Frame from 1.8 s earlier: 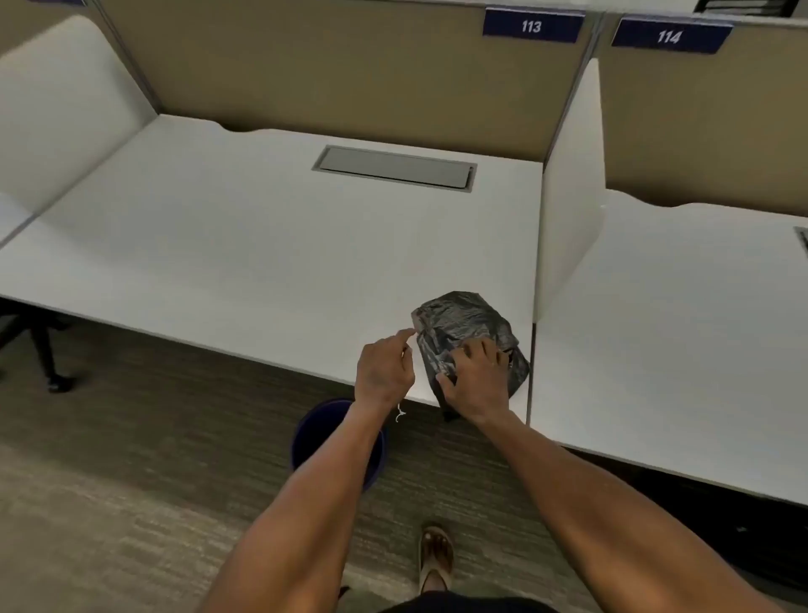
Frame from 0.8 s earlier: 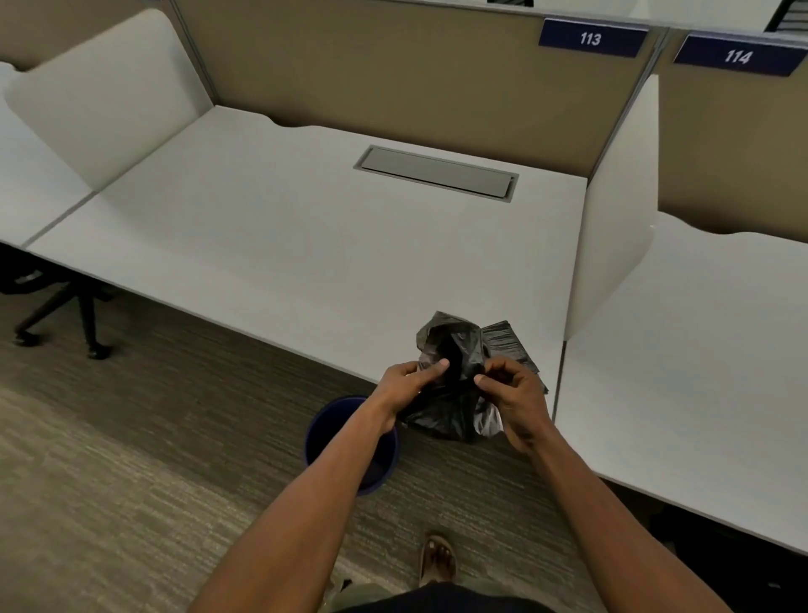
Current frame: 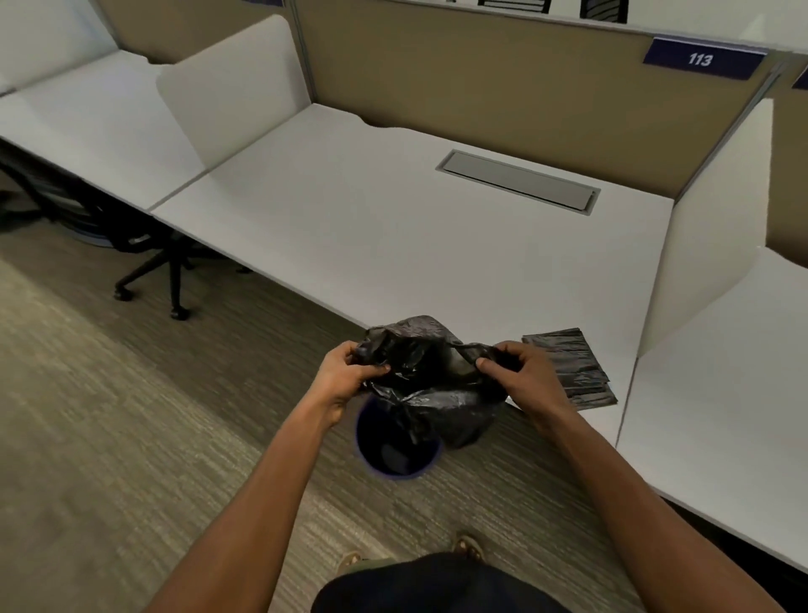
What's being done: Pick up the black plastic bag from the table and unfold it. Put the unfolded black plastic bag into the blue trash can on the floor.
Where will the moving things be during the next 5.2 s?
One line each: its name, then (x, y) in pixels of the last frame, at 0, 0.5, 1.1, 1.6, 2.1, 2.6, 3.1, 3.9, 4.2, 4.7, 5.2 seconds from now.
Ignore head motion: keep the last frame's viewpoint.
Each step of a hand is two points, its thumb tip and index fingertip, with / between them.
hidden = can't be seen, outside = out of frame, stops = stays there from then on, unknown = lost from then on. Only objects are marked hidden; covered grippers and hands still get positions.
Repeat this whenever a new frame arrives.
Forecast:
black plastic bag: (429, 377) (323, 288) (348, 557) (339, 490) (350, 450) (377, 426) (390, 409) (407, 458) (398, 420) (399, 410) (403, 404)
left hand: (387, 375)/(374, 360) (249, 287)/(200, 225) (262, 523)/(275, 506) (247, 466)/(272, 458) (271, 431)/(276, 425) (326, 424)/(297, 392) (314, 403)/(320, 382) (369, 449)/(350, 425) (359, 402)/(349, 396) (369, 419)/(351, 397) (366, 406)/(351, 390)
right hand: (478, 361)/(481, 364) (414, 240)/(422, 233) (417, 485)/(420, 481) (440, 433)/(447, 421) (422, 431)/(425, 405) (446, 423)/(459, 409) (471, 413)/(471, 413) (454, 448)/(447, 454) (451, 397)/(448, 399) (434, 396)/(434, 411) (443, 382)/(451, 385)

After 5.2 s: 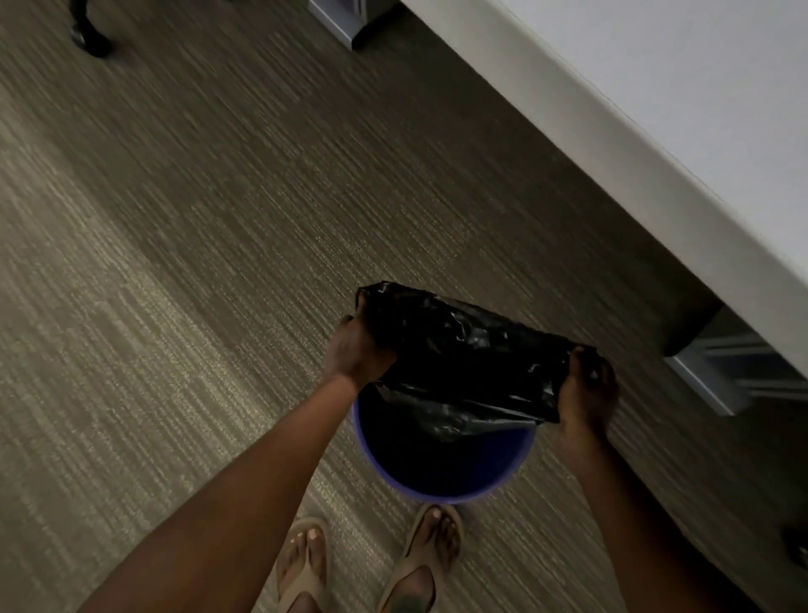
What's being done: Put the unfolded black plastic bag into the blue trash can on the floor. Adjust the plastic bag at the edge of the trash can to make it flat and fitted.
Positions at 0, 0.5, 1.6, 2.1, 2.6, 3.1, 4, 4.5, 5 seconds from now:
black plastic bag: (470, 363) (453, 374) (446, 381) (451, 391) (443, 389) (442, 402) stops
left hand: (391, 341)/(368, 297) (396, 352)/(382, 313) (384, 412)/(362, 343) (379, 439)/(357, 375) (389, 412)/(357, 397) (354, 447)/(344, 412) (344, 467)/(341, 446) (337, 461)/(353, 446) (319, 425)/(316, 393)
right hand: (577, 351)/(582, 357) (474, 355)/(481, 333) (490, 427)/(541, 377) (486, 453)/(569, 403) (474, 458)/(538, 404) (465, 490)/(532, 436) (482, 505)/(492, 484) (466, 510)/(466, 503) (556, 450)/(563, 440)

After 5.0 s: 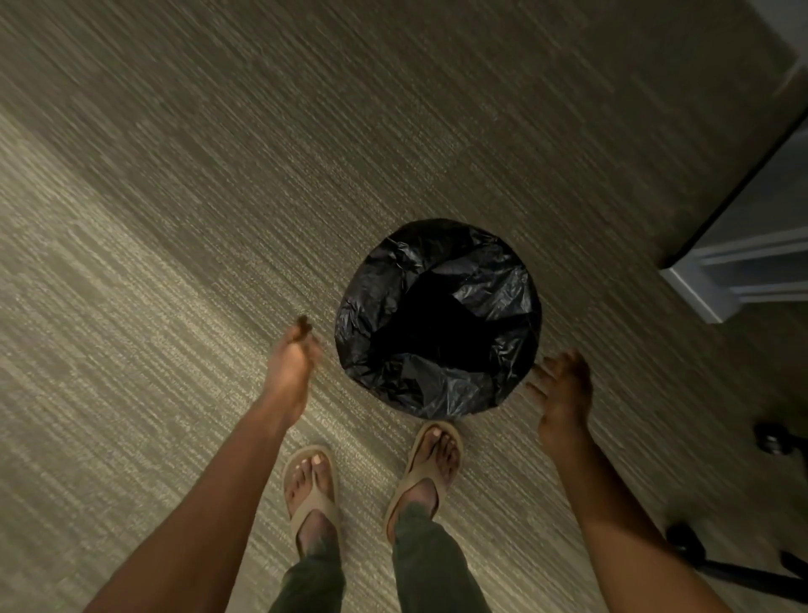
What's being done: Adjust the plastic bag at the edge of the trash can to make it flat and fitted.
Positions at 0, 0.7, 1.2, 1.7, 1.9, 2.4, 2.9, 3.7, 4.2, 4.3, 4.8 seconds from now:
black plastic bag: (438, 319) (444, 319) (440, 320) (437, 321) (439, 321) (444, 312) (440, 315) (443, 315) (444, 316) (443, 315) (401, 252)
blue round trash can: (438, 319) (438, 319) (438, 319) (438, 319) (438, 319) (438, 319) (438, 319) (438, 319) (445, 314) (442, 315) (393, 246)
left hand: (314, 351)/(307, 319) (389, 293)/(358, 255) (356, 251)/(355, 256) (362, 309)/(308, 279) (354, 343)/(314, 340) (321, 337)/(365, 326) (320, 341)/(363, 317) (336, 324)/(323, 327) (361, 353)/(356, 340) (362, 355)/(359, 344) (312, 295)/(310, 288)
right hand: (559, 360)/(565, 351) (520, 287)/(554, 264) (488, 233)/(501, 223) (532, 253)/(537, 251) (551, 344)/(559, 349) (538, 373)/(491, 343) (555, 357)/(504, 327) (562, 335)/(551, 338) (531, 337)/(530, 332) (526, 339)/(526, 332) (492, 280)/(492, 273)

